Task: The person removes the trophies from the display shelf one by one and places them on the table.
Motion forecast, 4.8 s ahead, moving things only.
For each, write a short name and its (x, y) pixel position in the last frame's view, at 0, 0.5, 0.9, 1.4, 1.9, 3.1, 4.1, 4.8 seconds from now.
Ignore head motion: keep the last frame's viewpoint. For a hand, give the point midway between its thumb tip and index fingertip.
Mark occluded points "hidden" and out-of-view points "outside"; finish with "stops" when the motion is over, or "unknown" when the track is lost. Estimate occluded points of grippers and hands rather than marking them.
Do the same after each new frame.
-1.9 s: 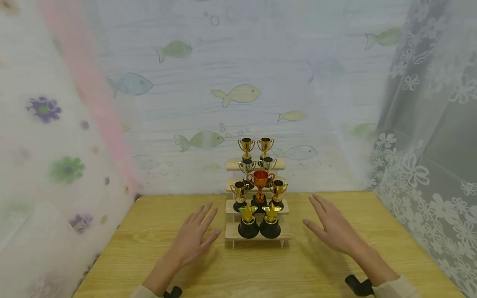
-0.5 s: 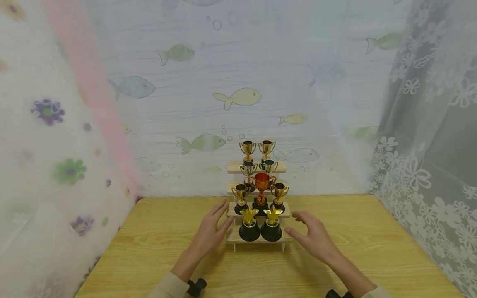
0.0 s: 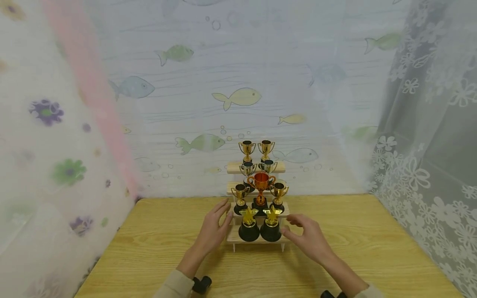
gold star trophy with black base: (271, 226) (271, 226) (271, 226) (271, 226) (271, 226) (276, 224) (281, 222) (286, 220)
right hand: (280, 223) (273, 225) (268, 226) (267, 225) (267, 224) (272, 223) (276, 221) (282, 219)

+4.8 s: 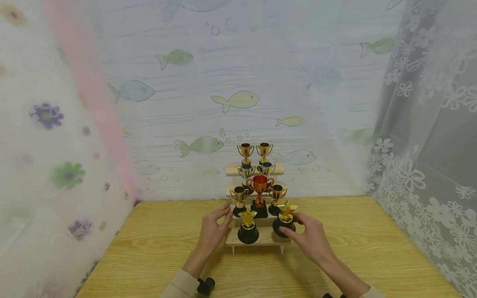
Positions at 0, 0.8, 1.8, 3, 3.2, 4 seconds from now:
gold star trophy with black base: (285, 221) (295, 217) (309, 213) (319, 208) (320, 207) (327, 206)
right hand: (281, 221) (291, 217) (306, 213) (316, 207) (317, 206) (322, 206)

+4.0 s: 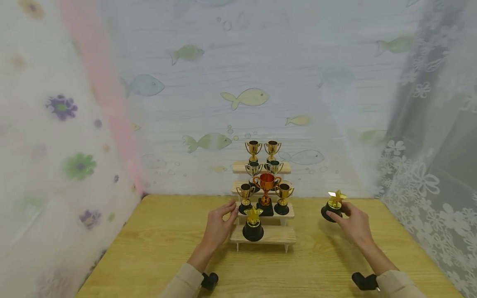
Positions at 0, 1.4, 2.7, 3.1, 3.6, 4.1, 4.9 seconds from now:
right hand: (329, 207) (333, 212) (335, 215) (338, 216) (340, 218) (337, 219) (323, 220)

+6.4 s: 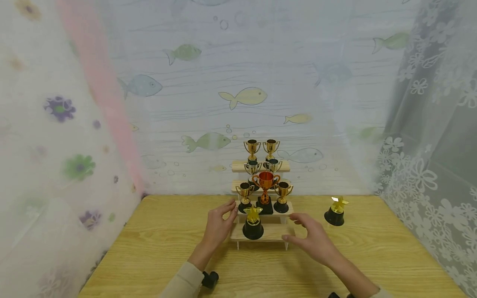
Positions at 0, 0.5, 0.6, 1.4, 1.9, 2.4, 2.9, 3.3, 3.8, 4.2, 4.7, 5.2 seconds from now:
right hand: (283, 224) (271, 227) (268, 227) (254, 228) (250, 226) (250, 226) (249, 225) (249, 225) (251, 226) stops

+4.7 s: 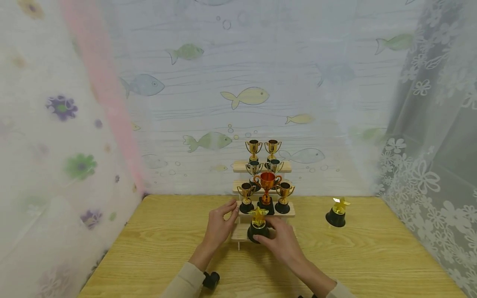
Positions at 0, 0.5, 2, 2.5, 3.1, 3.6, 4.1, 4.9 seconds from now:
gold star trophy with black base: (259, 225) (262, 226) (278, 219) (284, 218) (293, 217) (299, 216) (304, 214) (310, 210)
right hand: (253, 226) (256, 226) (273, 221) (281, 218) (290, 218) (296, 217) (302, 214) (308, 211)

